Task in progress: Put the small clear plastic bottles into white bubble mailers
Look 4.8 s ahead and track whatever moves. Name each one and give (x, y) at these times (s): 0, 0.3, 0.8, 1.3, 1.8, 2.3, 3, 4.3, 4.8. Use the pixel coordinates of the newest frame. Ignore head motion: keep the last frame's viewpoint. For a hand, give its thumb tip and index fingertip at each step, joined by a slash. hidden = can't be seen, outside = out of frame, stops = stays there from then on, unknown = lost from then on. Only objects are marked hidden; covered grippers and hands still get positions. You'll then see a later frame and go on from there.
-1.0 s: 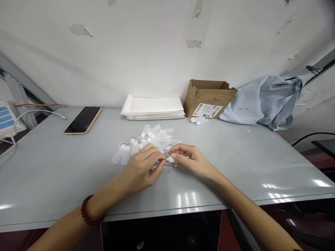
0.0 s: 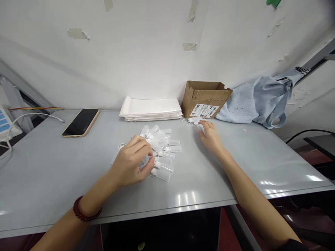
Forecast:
small clear plastic bottle: (195, 121) (195, 121) (197, 123) (176, 137) (174, 143) (171, 145) (171, 147) (170, 149) (169, 150)
left hand: (152, 157)/(152, 160) (157, 161)/(156, 164) (157, 159)/(157, 159) (154, 149)/(157, 142) (154, 150)/(159, 152) (156, 151)/(161, 154) (157, 154)/(161, 156) stops
right hand: (202, 131)/(197, 124) (202, 128)/(196, 119) (195, 124)/(193, 123) (183, 134)/(185, 144) (180, 138)/(183, 148) (178, 141)/(178, 150) (176, 143)/(174, 149) (173, 147)/(171, 153) (172, 147)/(170, 153)

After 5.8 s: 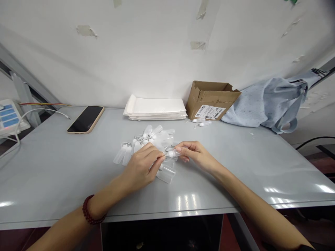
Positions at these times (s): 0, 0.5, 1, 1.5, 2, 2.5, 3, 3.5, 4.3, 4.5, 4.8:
left hand: (162, 157)/(166, 160) (162, 158)/(166, 161) (162, 157)/(165, 161) (161, 154)/(164, 155) (160, 156)/(164, 158) (159, 157)/(163, 161) (155, 153)/(155, 159) (153, 148)/(151, 157) (153, 147)/(151, 157) (153, 148)/(151, 158) (154, 149)/(154, 157)
right hand: (177, 148)/(176, 157) (176, 149)/(175, 157) (176, 150)/(174, 158) (177, 146)/(174, 154) (174, 149)/(172, 156) (174, 149)/(173, 156) (210, 132)/(201, 123) (212, 130)/(204, 124) (213, 131)/(206, 127) (213, 131)/(207, 129) (201, 130)/(199, 126)

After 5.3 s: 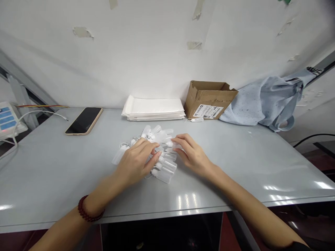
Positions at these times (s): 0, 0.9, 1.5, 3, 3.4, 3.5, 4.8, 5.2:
small clear plastic bottle: (173, 144) (174, 144) (171, 149) stops
left hand: (158, 153)/(161, 147) (156, 150)/(156, 155) stops
right hand: (177, 148)/(170, 141) (179, 148)/(172, 142) (175, 152)/(169, 146) (175, 154)/(166, 149) (174, 155)/(165, 150) stops

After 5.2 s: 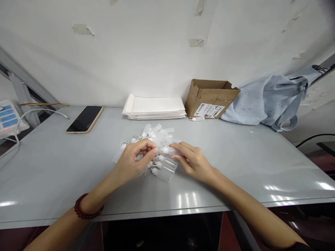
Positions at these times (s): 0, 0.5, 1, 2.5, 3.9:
right hand: (173, 156)/(168, 149) (173, 156)/(168, 149) (172, 157)/(168, 149) (176, 151)/(170, 145) (202, 126)/(199, 119)

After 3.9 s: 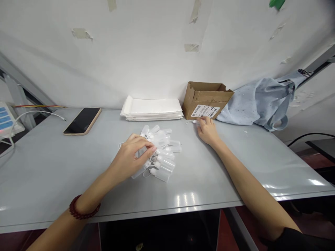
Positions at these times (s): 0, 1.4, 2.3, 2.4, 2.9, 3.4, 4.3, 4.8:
small clear plastic bottle: (198, 122) (174, 143) (170, 147) stops
left hand: (154, 149)/(154, 152) (152, 146)/(154, 137) (155, 148)/(158, 150) (155, 148)/(158, 151) (155, 147)/(158, 149) (155, 148)/(157, 151) (156, 151)/(160, 153) (155, 148)/(155, 156)
right hand: (199, 127)/(196, 120) (180, 143)/(172, 143) (177, 148)/(169, 146) stops

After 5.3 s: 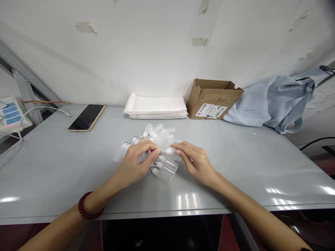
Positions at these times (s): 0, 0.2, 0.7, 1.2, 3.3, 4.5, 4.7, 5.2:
white bubble mailer: (157, 104) (157, 104) (157, 104) (157, 104) (169, 116) (205, 135) (207, 136) (202, 139)
small clear plastic bottle: hidden hidden hidden hidden hidden (160, 136) (160, 137) (169, 138)
left hand: (159, 151)/(159, 158) (160, 150)/(159, 158) (145, 137)/(144, 145) (134, 129)/(133, 138) (138, 122)/(138, 120) (153, 136)/(153, 134) (154, 142)/(154, 138) (161, 142)/(162, 139)
right hand: (178, 152)/(170, 149) (178, 152)/(169, 149) (187, 141)/(182, 138) (192, 137)/(187, 136) (167, 175)/(171, 123) (192, 136)/(189, 121) (193, 136)/(192, 122) (188, 143)/(183, 127)

